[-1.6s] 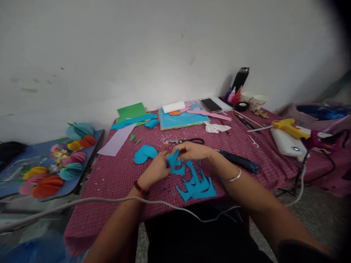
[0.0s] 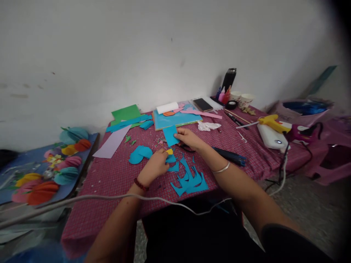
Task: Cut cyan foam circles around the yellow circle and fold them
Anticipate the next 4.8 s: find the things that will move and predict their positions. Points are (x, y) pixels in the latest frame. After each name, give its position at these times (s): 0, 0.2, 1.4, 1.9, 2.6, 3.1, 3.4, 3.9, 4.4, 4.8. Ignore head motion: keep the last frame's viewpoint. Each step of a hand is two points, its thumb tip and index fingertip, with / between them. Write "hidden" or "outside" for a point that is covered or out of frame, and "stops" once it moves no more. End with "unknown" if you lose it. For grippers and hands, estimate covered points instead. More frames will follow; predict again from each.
folded cyan foam piece: (171, 136) (171, 135) (164, 143) (164, 143) (165, 143) (165, 144) (164, 145) (161, 148) (168, 138) (169, 142)
folded cyan foam piece: (171, 159) (171, 158) (155, 146) (155, 147) (155, 146) (155, 147) (154, 149) (153, 146) (151, 144) (152, 149)
left hand: (168, 162)/(170, 161) (168, 161)/(168, 160) (154, 145)/(154, 148) (160, 153)/(159, 150) (154, 148)/(158, 150) (152, 145)/(156, 150) (151, 145)/(157, 150) (153, 148)/(160, 153) (151, 145)/(152, 145) (149, 145)/(148, 147)
right hand: (173, 135)/(174, 138) (173, 135)/(174, 137) (167, 141)/(171, 146) (166, 144)/(168, 147) (166, 143)/(169, 145) (166, 144)/(167, 146) (166, 145)/(166, 147) (164, 149)/(163, 150) (169, 139)/(170, 140) (173, 141)/(164, 135)

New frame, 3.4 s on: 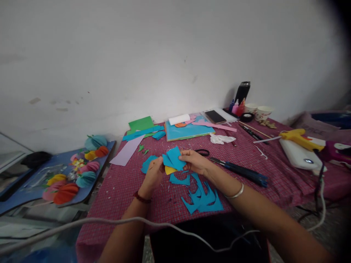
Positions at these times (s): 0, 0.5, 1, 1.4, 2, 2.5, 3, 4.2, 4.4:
folded cyan foam piece: (176, 158) (174, 161) (180, 151) (181, 155) (172, 162) (172, 158) (176, 164) stops
left hand: (164, 157)/(170, 162) (166, 160)/(172, 165) (163, 156)/(165, 156) (162, 156)/(161, 158) (167, 158)/(165, 166) (174, 164)/(169, 170) (171, 160)/(170, 169) (170, 160)/(173, 170) (175, 164)/(173, 168)
right hand: (178, 158)/(178, 159) (176, 161)/(175, 162) (181, 151)/(182, 153) (185, 153)/(176, 147) (172, 175)/(171, 169) (174, 167)/(174, 166) (175, 168)/(175, 166) (173, 166)/(177, 167) (173, 164)/(177, 166)

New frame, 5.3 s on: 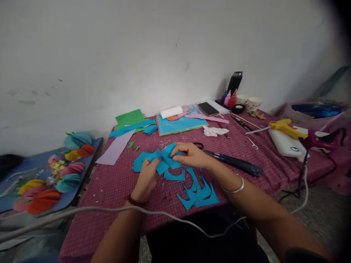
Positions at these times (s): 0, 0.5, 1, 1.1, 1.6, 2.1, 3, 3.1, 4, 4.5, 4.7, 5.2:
folded cyan foam piece: (169, 156) (169, 164) (166, 157) (166, 156) (166, 160) (165, 159) (165, 164) (164, 162) (168, 162) (169, 154) stops
left hand: (162, 157)/(158, 162) (169, 161)/(170, 157) (164, 159)/(163, 156) (158, 156)/(157, 151) (161, 156)/(163, 154) (155, 154)/(155, 157) (153, 158)/(155, 155) (152, 158)/(154, 156) (163, 159)/(164, 162) (167, 157)/(166, 158) (169, 160)/(169, 161) (162, 156)/(164, 162)
right hand: (173, 157)/(173, 159) (173, 155)/(166, 142) (170, 156)/(173, 157) (171, 156)/(173, 158) (173, 160)/(175, 163) (171, 155)/(167, 147) (165, 165)/(167, 161) (165, 165)/(168, 164) (165, 158)/(168, 161) (167, 155)/(169, 158) (169, 153)/(170, 158) (168, 156)/(172, 159)

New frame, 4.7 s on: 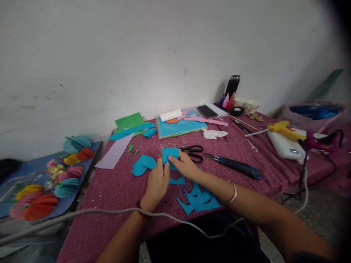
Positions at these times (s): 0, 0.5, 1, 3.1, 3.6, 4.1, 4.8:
yellow folded circle: (162, 172) (162, 172) (162, 172) (172, 162) (169, 164) stops
left hand: (168, 163)/(169, 165) (162, 159)/(164, 166) (161, 159)/(157, 162) (163, 163)/(161, 167) (166, 164)/(160, 168) stops

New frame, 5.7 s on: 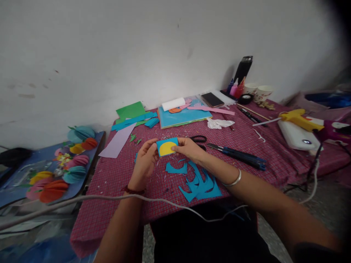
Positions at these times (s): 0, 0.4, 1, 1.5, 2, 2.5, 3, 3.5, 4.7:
folded cyan foam piece: (167, 144) (167, 142) (168, 141) (168, 139) (161, 148) (148, 146) (144, 145) (142, 145) (147, 146)
yellow folded circle: (167, 149) (167, 147) (169, 146) (168, 144) (164, 154) (153, 150) (149, 151) (148, 151) (152, 152)
black-handled scissors: (195, 141) (195, 141) (195, 141) (195, 141) (195, 141) (184, 142) (181, 147) (172, 158) (173, 158)
left hand: (157, 144)/(157, 141) (161, 146)/(161, 158) (163, 147)/(163, 163) (165, 150)/(160, 161) (167, 151)/(164, 151) (155, 147)/(153, 148) (149, 147)/(148, 147) (148, 146)/(146, 147) (152, 146)/(149, 148)
right hand: (171, 149)/(170, 148) (172, 148)/(171, 147) (172, 147)/(172, 146) (171, 145)/(174, 147) (170, 152)/(175, 154) (195, 146)/(189, 140) (187, 158)/(180, 142) (179, 171)/(170, 155) (178, 170)/(170, 156)

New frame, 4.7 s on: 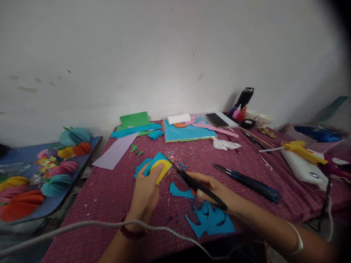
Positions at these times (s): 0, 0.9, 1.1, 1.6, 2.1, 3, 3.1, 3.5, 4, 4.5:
folded cyan foam piece: (157, 162) (160, 164) (161, 165) (164, 165) (169, 173) (179, 181) (179, 181) (179, 180) (179, 180) (172, 179)
yellow folded circle: (162, 169) (164, 172) (165, 173) (168, 175) (173, 181) (184, 189) (184, 189) (183, 188) (184, 189) (178, 186)
black-handled scissors: (192, 183) (195, 184) (198, 186) (204, 189) (208, 193) (214, 200) (214, 200) (216, 200) (217, 199) (192, 163)
left hand: (163, 163)/(158, 165) (167, 165)/(161, 166) (168, 166)/(162, 165) (171, 169)/(166, 169) (178, 177)/(172, 175) (190, 186)/(187, 184) (189, 187)/(187, 184) (189, 187)/(187, 184) (190, 188)/(187, 186) (185, 183)/(182, 181)
right hand: (195, 197)/(181, 177) (202, 201)/(187, 180) (203, 202)/(188, 182) (210, 205)/(193, 185) unknown

